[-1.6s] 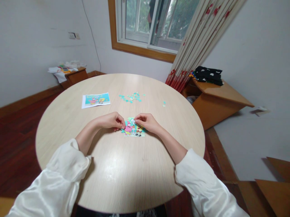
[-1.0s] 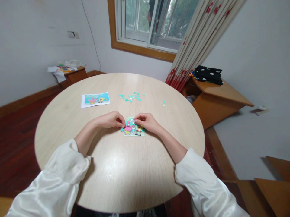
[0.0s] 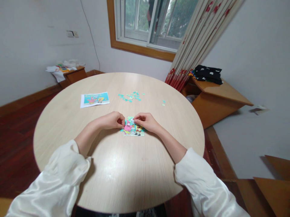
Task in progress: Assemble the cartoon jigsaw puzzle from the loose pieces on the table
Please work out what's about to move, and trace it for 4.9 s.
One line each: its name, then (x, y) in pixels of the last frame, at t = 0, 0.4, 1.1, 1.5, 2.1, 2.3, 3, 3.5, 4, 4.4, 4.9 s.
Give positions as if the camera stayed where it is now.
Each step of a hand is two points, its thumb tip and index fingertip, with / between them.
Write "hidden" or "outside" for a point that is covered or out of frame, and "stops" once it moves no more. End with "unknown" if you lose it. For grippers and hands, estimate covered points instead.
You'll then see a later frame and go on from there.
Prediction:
left hand: (123, 128)/(122, 128) (123, 127)/(122, 129) (125, 129)/(123, 128) (126, 128)/(122, 127) (128, 129)/(121, 124) (128, 128)/(120, 124) (127, 128)/(120, 125) (127, 128)/(120, 125) (129, 121)/(126, 121) (123, 111)/(117, 116) (117, 106)/(117, 109)
right hand: (134, 122)/(133, 121) (133, 122)/(133, 122) (133, 123)/(133, 122) (134, 122)/(134, 121) (145, 109)/(145, 109) (152, 106)/(152, 106) (159, 106)/(157, 106) (159, 106)/(157, 106) (161, 105)/(159, 105) (163, 106)/(160, 105) (164, 109)/(159, 106)

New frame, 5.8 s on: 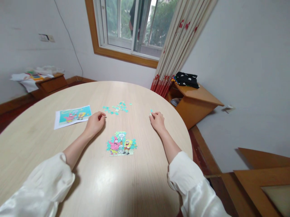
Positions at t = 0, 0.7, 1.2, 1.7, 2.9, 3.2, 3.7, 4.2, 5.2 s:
pale green jigsaw edge piece: (151, 114) (139, 116) (112, 140) (111, 143) (109, 147) (106, 153) stops
left hand: (103, 117)/(106, 117) (111, 121)/(112, 123) (114, 137)/(112, 140) (114, 141)/(111, 145) (112, 148)/(108, 150) (108, 153)/(104, 155) (108, 154)/(105, 155) (108, 154)/(108, 153) (110, 154)/(106, 153)
right hand: (151, 116)/(150, 115) (141, 115)/(139, 118) (116, 138)/(110, 139) (114, 141)/(108, 141) (111, 144)/(107, 145) (115, 140)/(110, 141) (116, 140)/(111, 142) (116, 141)/(110, 142) (114, 142)/(109, 144)

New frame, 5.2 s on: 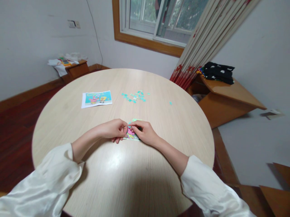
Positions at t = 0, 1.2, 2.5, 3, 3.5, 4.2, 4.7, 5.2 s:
pale green jigsaw edge piece: (125, 137) (126, 138) hidden hidden (131, 135) stops
teal jigsaw piece with white mark: (171, 103) (171, 103) (169, 108) (167, 109) (152, 117) (151, 120) (154, 114) (150, 109)
left hand: (127, 138)/(124, 136) (128, 135)/(121, 129) (134, 131)/(136, 117) (132, 134)/(137, 121) (132, 134)/(137, 122) (132, 131)/(137, 122) (128, 117)/(131, 116) (124, 103)/(129, 100)
right hand: (132, 127)/(126, 128) (163, 108)/(159, 107) (168, 108)/(168, 107) (168, 109)/(168, 110) (151, 115)/(149, 115) (149, 118)/(149, 118) (154, 112)/(151, 113) (151, 108)/(147, 109)

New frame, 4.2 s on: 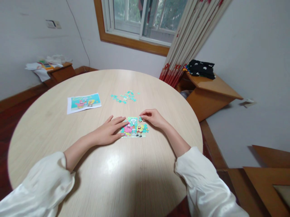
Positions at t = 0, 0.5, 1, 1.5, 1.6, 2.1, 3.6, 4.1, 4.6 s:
teal jigsaw piece with white mark: (141, 119) (144, 113) (140, 109) stops
small teal jigsaw piece: hidden (120, 101) (117, 100) (118, 104) (118, 104) (118, 106) (116, 106) (116, 106) (116, 108)
left hand: (123, 133)/(128, 123) (118, 118)/(121, 117) (114, 105)/(118, 101) (118, 105)/(119, 106) (118, 105)/(119, 107) (119, 107)/(119, 108) (117, 108)/(119, 107) (117, 107)/(119, 107) (117, 96)/(121, 95)
right hand: (140, 118)/(140, 118) (145, 111)/(142, 112) (141, 108)/(138, 109) stops

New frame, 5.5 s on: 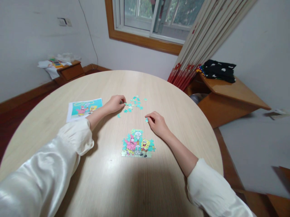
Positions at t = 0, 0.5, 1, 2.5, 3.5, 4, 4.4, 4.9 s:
teal and yellow jigsaw piece: (126, 104) (121, 109) (122, 112) (122, 115) (126, 117) hidden hidden hidden
teal jigsaw piece with yellow lettering: (145, 99) (145, 99) (145, 99) (145, 99) (146, 99) (144, 103) (129, 125) (130, 127)
left hand: (124, 104)/(125, 104) (121, 109)/(122, 107) (122, 113)/(124, 112) (119, 115)/(124, 115) (125, 119)/(127, 121) (125, 118)/(126, 120) (129, 126)/(130, 125) (128, 127)/(130, 126)
right hand: (148, 118)/(145, 119) (149, 118)/(144, 119) (149, 117)/(144, 118) (152, 117)/(146, 118) (145, 101)/(145, 100) (145, 101)/(144, 104) (132, 125)/(131, 128) (135, 128)/(131, 129)

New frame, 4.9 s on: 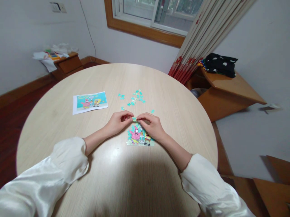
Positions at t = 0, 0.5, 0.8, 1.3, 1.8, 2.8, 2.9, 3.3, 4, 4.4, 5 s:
teal jigsaw piece with yellow lettering: (135, 119) (134, 122) (135, 121) (133, 121) (134, 122) (134, 123) (134, 123) (134, 123) (125, 120) stops
left hand: (133, 119)/(134, 119) (132, 120)/(137, 123) (133, 121)/(135, 122) (132, 119)/(134, 121) (133, 120)/(134, 121) (132, 120)/(134, 122) (131, 120)/(135, 122) (132, 122)/(134, 123) (123, 118)/(126, 120) (122, 118)/(126, 119) (121, 119)/(124, 120)
right hand: (139, 120)/(135, 121) (138, 121)/(135, 122) (138, 121)/(134, 121) (138, 122)/(134, 122) (139, 122)/(134, 122) (137, 123)/(135, 124) (137, 123)/(135, 124) (137, 123)/(136, 124) (141, 118)/(137, 119) (144, 114)/(141, 115) (154, 111)/(150, 111)

